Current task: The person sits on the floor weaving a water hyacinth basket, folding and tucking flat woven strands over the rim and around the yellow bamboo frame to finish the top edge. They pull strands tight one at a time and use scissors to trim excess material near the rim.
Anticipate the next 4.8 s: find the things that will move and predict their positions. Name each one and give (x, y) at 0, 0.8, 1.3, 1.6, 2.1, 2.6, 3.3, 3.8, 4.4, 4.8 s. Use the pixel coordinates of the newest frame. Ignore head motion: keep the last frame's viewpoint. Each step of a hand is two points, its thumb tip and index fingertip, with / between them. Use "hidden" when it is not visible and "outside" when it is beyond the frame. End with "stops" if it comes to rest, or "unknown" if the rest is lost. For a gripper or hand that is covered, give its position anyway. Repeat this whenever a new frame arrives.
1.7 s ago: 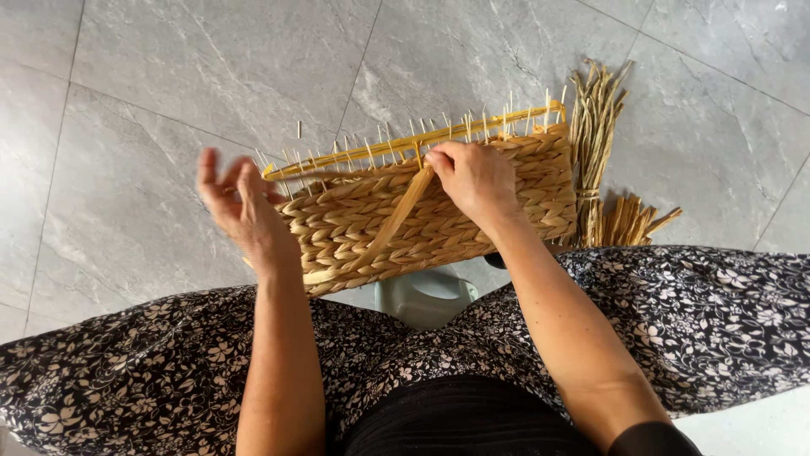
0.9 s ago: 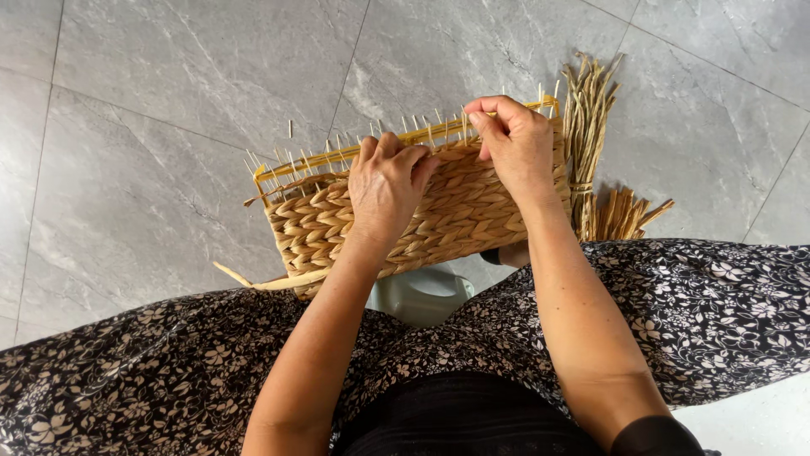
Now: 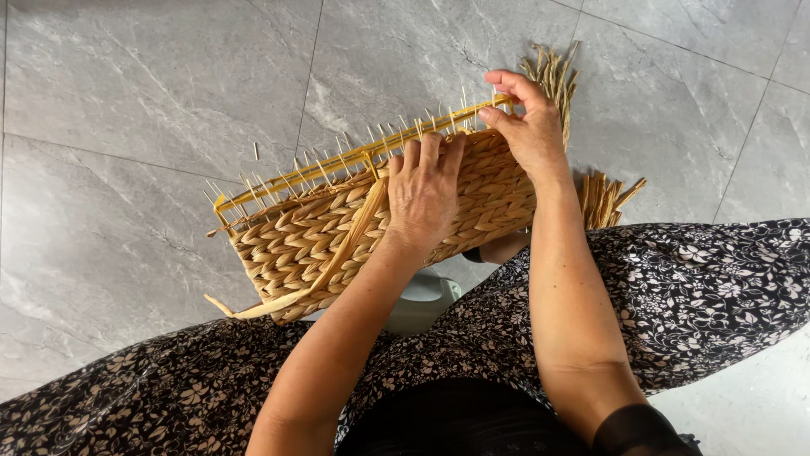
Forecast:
pale flat hyacinth strand: (324, 276) (296, 232) (244, 207) (219, 176) (292, 143) (260, 161) (254, 233) (210, 258) (222, 259) (222, 281)
short brown hyacinth strand: (259, 213) (259, 213) hidden hidden hidden (321, 213) (317, 216) (298, 182) (273, 137) (229, 187)
left hand: (448, 172)/(462, 130) (340, 213)/(325, 201) (315, 192)/(291, 193) (331, 177)/(326, 185) (348, 184)/(341, 183) (284, 216)/(278, 222) (193, 250)/(166, 236) (315, 200)/(308, 196) (313, 179)/(303, 163) (309, 207)/(296, 189)
right hand: (477, 105)/(482, 77) (361, 190)/(347, 174) (345, 177)/(348, 170) (345, 171)/(344, 158) (348, 163)/(344, 159) (340, 172)/(345, 166) (341, 167)/(343, 162) (337, 193)/(323, 181) (334, 177)/(330, 165) (321, 188)/(312, 185)

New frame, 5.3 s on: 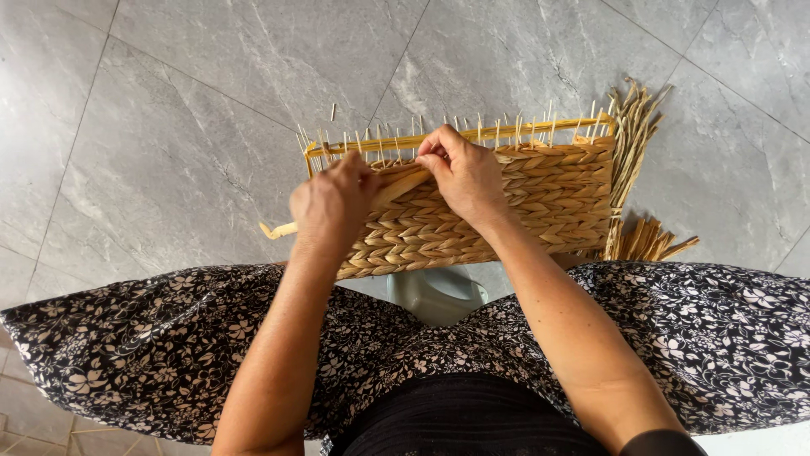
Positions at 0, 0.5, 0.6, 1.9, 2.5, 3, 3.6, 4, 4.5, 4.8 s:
woven water hyacinth basket: (463, 203) (462, 199) (462, 199) (488, 189) (474, 198) (463, 208) stops
pale flat hyacinth strand: (386, 194) (364, 201) stops
short brown hyacinth strand: (390, 174) (366, 181) stops
long tan hyacinth strand: hidden hidden hidden hidden (626, 211) (666, 50) (383, 146) (320, 188) (258, 190) (247, 161)
left hand: (379, 175)/(358, 179) (284, 164)/(266, 154) (299, 159)/(281, 150) (363, 135)/(351, 121) (343, 163)/(333, 138) (359, 140)/(354, 105) (286, 160)/(291, 153) (271, 200)/(275, 183) (144, 213)/(152, 187) (353, 180)/(354, 148)
right hand: (416, 152)/(425, 148) (607, 61)/(595, 62) (678, 89)/(671, 92) (659, 159)/(657, 175) (617, 160)/(632, 159) outside (562, 38)/(570, 52) (421, 158)/(419, 126) (406, 163)/(409, 164) (391, 167)/(395, 166)

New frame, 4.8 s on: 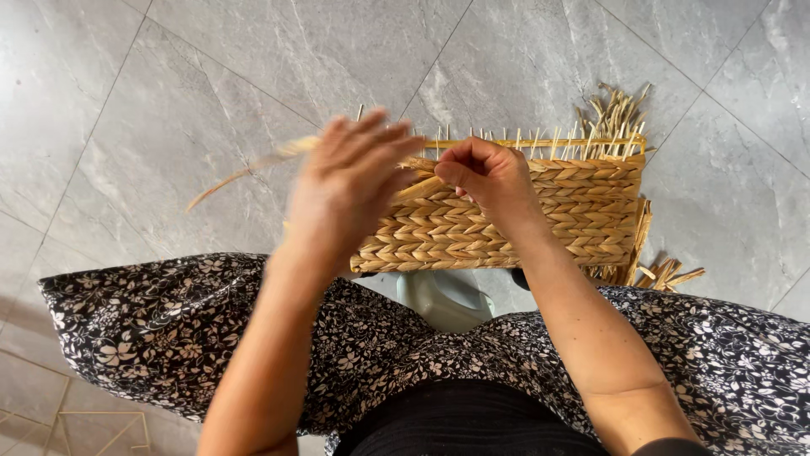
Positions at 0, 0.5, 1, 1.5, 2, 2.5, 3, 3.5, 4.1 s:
pale flat hyacinth strand: (418, 189) (418, 189) (344, 208) (337, 214) (340, 221) (288, 131) (423, 84) (397, 171) (313, 181)
long tan hyacinth strand: (297, 148) (344, 162) (342, 161) (347, 161) (343, 161) (311, 143) (334, 152) (297, 162) (304, 160)
left hand: (411, 174)/(416, 143) (448, 163)/(445, 153) (460, 160)/(455, 156) (457, 164)/(455, 157) (445, 178)/(440, 163) (434, 147)/(422, 136) (444, 160)/(439, 156) (392, 169)/(371, 175) (421, 176)/(415, 165)
right hand: (438, 167)/(439, 166) (465, 152)/(466, 146) (480, 169)/(483, 164) (466, 147)/(471, 145) (477, 123)/(476, 129) (439, 159)/(442, 152) (454, 146)/(451, 135) (441, 156)/(443, 149) (439, 149)/(440, 138)

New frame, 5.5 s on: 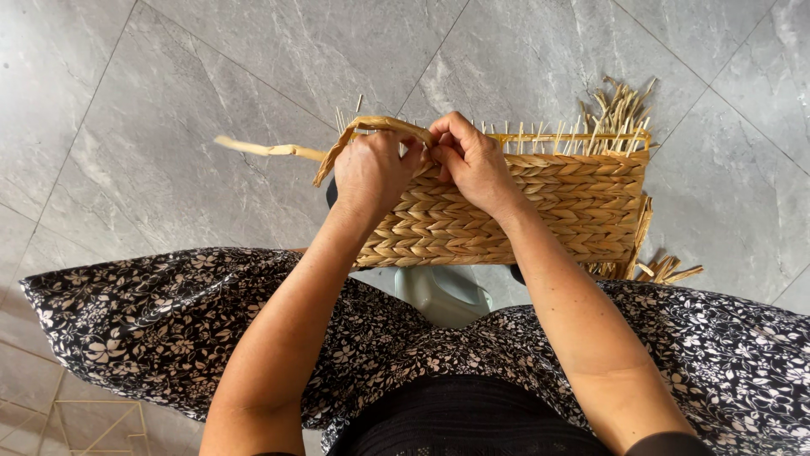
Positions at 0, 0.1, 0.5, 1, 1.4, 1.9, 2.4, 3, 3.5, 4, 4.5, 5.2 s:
pale flat hyacinth strand: (291, 151) (296, 150) (296, 151) (289, 167) (364, 171) (294, 199) (290, 188) (285, 173) (279, 208) hidden hidden (249, 179)
long tan hyacinth strand: (367, 123) (366, 126) (365, 121) (410, 182) (352, 216) (300, 212) (373, 157) (305, 67) (277, 138) (379, 171) (270, 214) (328, 114)
left hand: (421, 147)/(412, 141) (419, 145)/(410, 146) (424, 162)/(418, 159) (391, 170)/(379, 159) (347, 181)/(343, 188) (397, 206)/(385, 179) (358, 153)/(355, 147) (393, 138)/(387, 133) (394, 159)/(384, 149) (375, 181)/(356, 167) (368, 166)/(364, 158) (376, 138)/(374, 132)
right hand: (432, 145)/(426, 136) (429, 145)/(427, 138) (427, 142)/(426, 133) (419, 151)/(423, 143) (417, 143)/(427, 140) (423, 143)/(425, 131) (403, 168)/(395, 157) (405, 139)/(403, 126) (401, 149)/(391, 145) (392, 139)/(398, 134) (384, 158)/(369, 142) (385, 139)/(385, 134)

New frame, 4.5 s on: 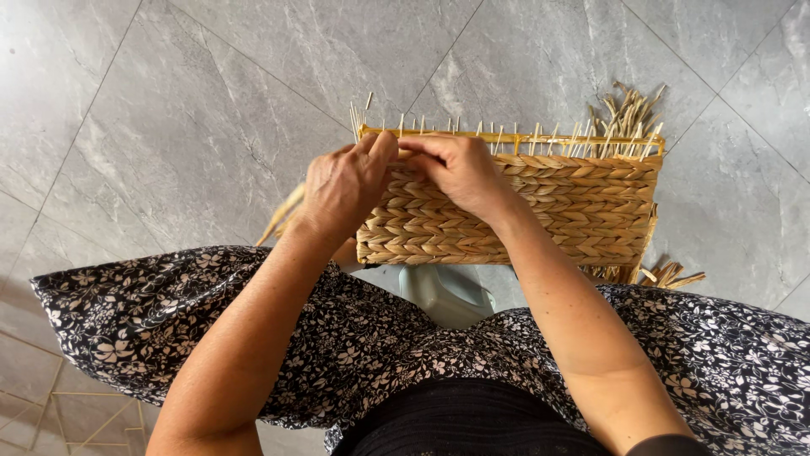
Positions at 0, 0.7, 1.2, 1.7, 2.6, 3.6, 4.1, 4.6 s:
pale flat hyacinth strand: hidden (265, 174) (280, 196) (270, 232) (266, 179) (270, 189) (273, 194) (348, 192)
long tan hyacinth strand: (286, 209) (347, 110) (366, 117) (376, 173) (247, 218) (263, 94) (349, 58) (333, 165)
left hand: (385, 164)/(381, 156) (393, 136)/(391, 130) (392, 141)/(386, 137) (369, 160)/(363, 145) (360, 174)/(356, 158) (353, 127)/(335, 129) (385, 143)/(379, 144) (339, 155)/(328, 165)
right hand: (402, 156)/(388, 140) (403, 137)/(403, 132) (402, 136)/(402, 125) (390, 145)/(377, 138) (385, 144)/(383, 142) (374, 140)/(380, 140) (383, 129)/(380, 120) (370, 137)/(372, 137)

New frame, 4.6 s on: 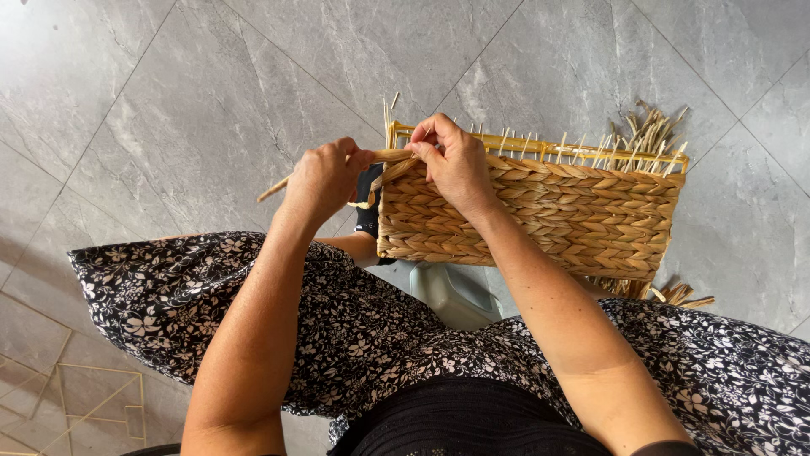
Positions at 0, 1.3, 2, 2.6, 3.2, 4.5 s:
pale flat hyacinth strand: (377, 185) (303, 152) (381, 167) (379, 193) stops
long tan hyacinth strand: (367, 157) (312, 139) (353, 81) (406, 61) (411, 123) (276, 148)
left hand: (372, 148)/(360, 158) (401, 161)/(383, 141) (387, 128)/(400, 127) (404, 118)/(414, 125) (356, 118)/(364, 122) (202, 86)/(142, 73)
right hand: (407, 132)/(408, 132) (393, 129)/(395, 112) (404, 148)/(394, 120) (400, 138)/(394, 119) (439, 140)/(429, 124) (413, 143)/(413, 122)

